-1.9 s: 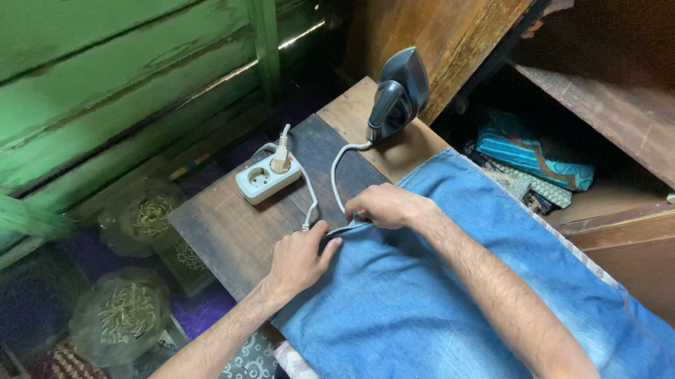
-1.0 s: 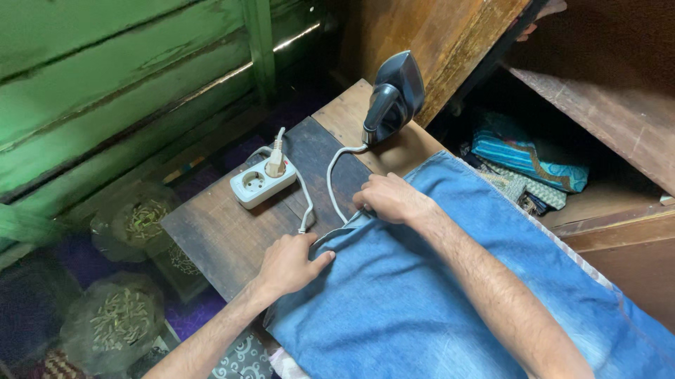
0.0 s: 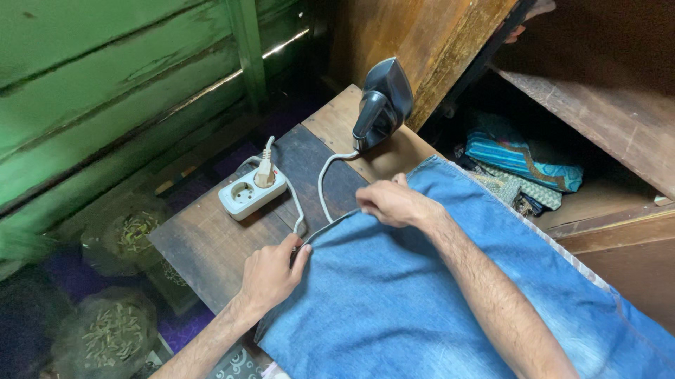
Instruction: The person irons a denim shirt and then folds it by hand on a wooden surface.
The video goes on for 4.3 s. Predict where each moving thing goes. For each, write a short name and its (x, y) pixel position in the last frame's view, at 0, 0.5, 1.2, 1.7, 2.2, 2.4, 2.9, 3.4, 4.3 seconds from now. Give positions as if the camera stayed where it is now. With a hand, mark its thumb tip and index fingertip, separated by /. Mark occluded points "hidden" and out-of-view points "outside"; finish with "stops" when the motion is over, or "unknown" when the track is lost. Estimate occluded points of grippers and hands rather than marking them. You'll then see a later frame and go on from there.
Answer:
black electric iron with white cord: (382, 105) (382, 105) (382, 105) (382, 105) (382, 105) (382, 105) (392, 103) (404, 88) (486, 158)
blue denim shirt: (443, 297) (458, 290) (491, 277) (484, 268) (480, 265) (480, 261) (490, 274) stops
left hand: (309, 248)/(300, 245) (360, 238)/(353, 231) (425, 172)/(412, 169) (423, 171)/(411, 158) (399, 168)/(398, 146) (405, 192)/(402, 170) (359, 162)/(347, 145) (343, 146)/(341, 139) (404, 164)/(401, 156)
right hand: (367, 210)/(369, 211) (417, 170)/(419, 164) (446, 151)/(450, 153) (451, 144)/(453, 148) (443, 149)/(446, 150) (429, 146)/(433, 139) (357, 138)/(360, 125) (373, 117)/(372, 106) (498, 138)/(488, 139)

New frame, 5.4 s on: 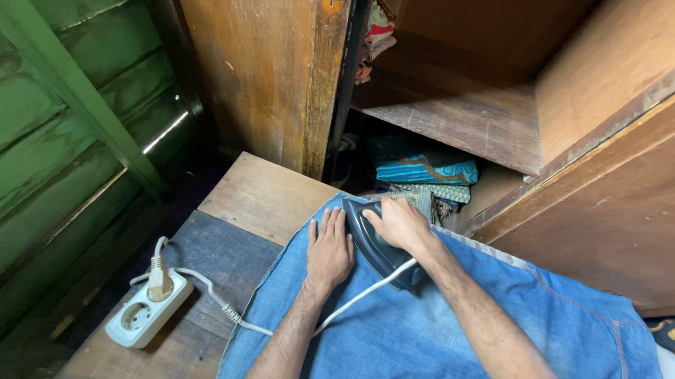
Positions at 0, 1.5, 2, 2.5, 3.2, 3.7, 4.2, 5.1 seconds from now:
black electric iron with white cord: (384, 242) (369, 240) (354, 261) (360, 235) (372, 260) (346, 291) (330, 288) (364, 307)
left hand: (349, 235)/(341, 211) (312, 227)/(318, 204) (298, 220)/(312, 202) (311, 229)/(314, 205) (307, 225)/(320, 212) (302, 232)/(310, 215) (264, 292)/(288, 239) (255, 292)/(293, 243)
right hand: (364, 213)/(384, 211) (350, 216)/(357, 211) (329, 247)/(347, 236) (343, 205)/(368, 198) (352, 241)/(368, 235) (327, 280)/(344, 269) (307, 280)/(325, 267) (343, 296)/(361, 287)

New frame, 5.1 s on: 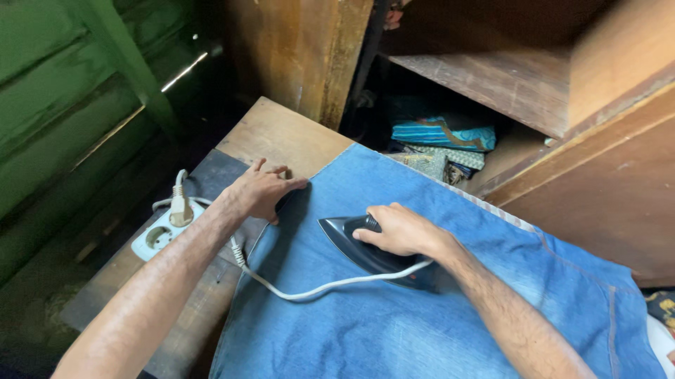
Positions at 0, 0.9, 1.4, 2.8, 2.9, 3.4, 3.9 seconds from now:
black electric iron with white cord: (374, 246) (459, 239) (431, 208) (403, 232) (402, 239) (399, 253) (373, 245)
left hand: (269, 226)/(309, 183) (395, 193)/(391, 160) (372, 174)/(365, 139) (354, 170)/(348, 140) (349, 165)/(343, 139) (335, 201)/(346, 180) (311, 208)/(323, 183)
right hand: (357, 234)/(374, 228) (457, 203)/(466, 220) (422, 183)/(431, 192) (390, 224)/(398, 221) (392, 234)/(400, 232) (387, 240)/(396, 236) (360, 236)/(368, 232)

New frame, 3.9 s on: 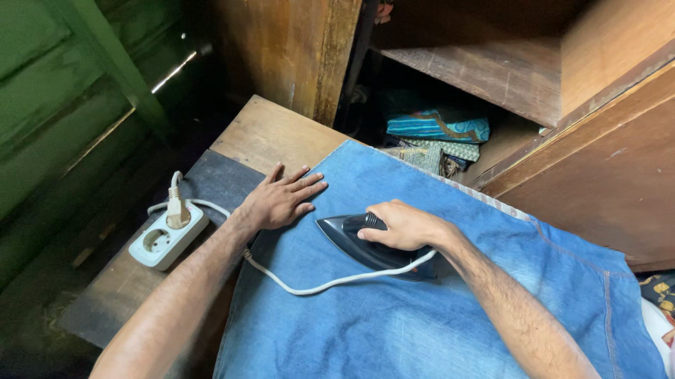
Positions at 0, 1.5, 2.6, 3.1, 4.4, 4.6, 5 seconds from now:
black electric iron with white cord: (376, 243) (346, 231) (425, 226) (413, 204) (390, 192) (400, 204) (428, 226)
left hand: (313, 208)/(324, 183) (268, 226)/(300, 192) (375, 200)/(378, 176) (361, 176)/(357, 152) (351, 168)/(351, 154) stops
right hand: (362, 235)/(370, 231) (328, 220)/(343, 217) (421, 190)/(417, 204) (407, 166)/(403, 182) (381, 155)/(385, 175) (396, 166)/(394, 183) (447, 191)/(434, 198)

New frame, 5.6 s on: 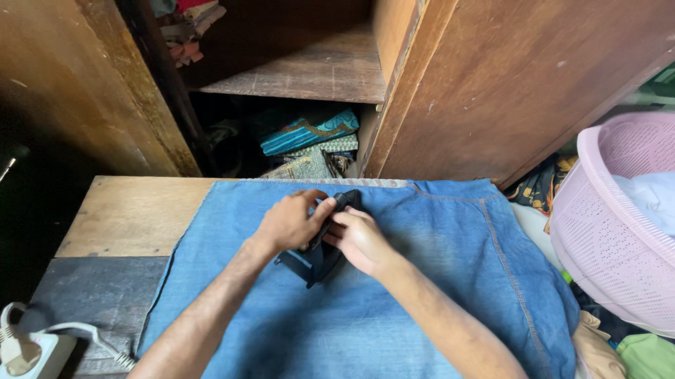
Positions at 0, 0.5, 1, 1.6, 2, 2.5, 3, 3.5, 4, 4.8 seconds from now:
black electric iron with white cord: (320, 238) (343, 228) (357, 209) (357, 219) (376, 247) (395, 243) (414, 251) (420, 257) (424, 281) (370, 277)
left hand: (333, 202)/(325, 199) (358, 206)/(339, 198) (376, 189)/(357, 182) (381, 206)/(367, 191) (397, 248)/(390, 227) (425, 233)/(408, 217) (437, 251)/(425, 232) (448, 252)/(433, 233) (450, 285)/(439, 262) (393, 273)/(378, 252)
right hand: (334, 214)/(328, 207) (401, 213)/(412, 190) (402, 218)/(410, 192) (421, 219)/(421, 202) (453, 247)/(455, 224) (501, 245)/(513, 227) (527, 235)/(536, 236) (510, 259)/(523, 242) (493, 304)/(496, 278) (467, 305)/(463, 283)

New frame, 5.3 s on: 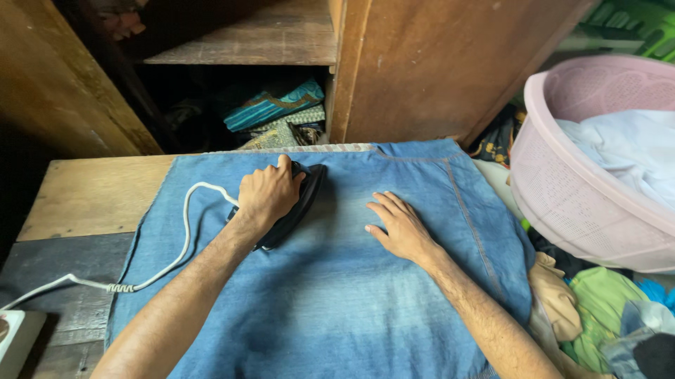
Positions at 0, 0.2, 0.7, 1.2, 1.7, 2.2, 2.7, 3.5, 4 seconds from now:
black electric iron with white cord: (283, 205) (266, 202) (215, 203) (169, 209) (114, 160) (38, 141) (28, 151) (35, 177) (38, 193)
left hand: (305, 175)/(282, 174) (285, 169)/(263, 173) (228, 167)/(206, 174) (170, 168)/(147, 175) (91, 140)/(76, 156) (20, 159)/(14, 172) (14, 175)/(9, 185) (16, 208)/(11, 210) (35, 225)/(10, 225)
right hand: (369, 229)/(370, 206) (344, 222)/(344, 197) (294, 216)/(292, 191) (269, 215)/(264, 191) (202, 226)/(198, 207) (122, 248)/(122, 230) (103, 228)/(103, 224) (86, 230)/(90, 229) (95, 245)/(95, 239)

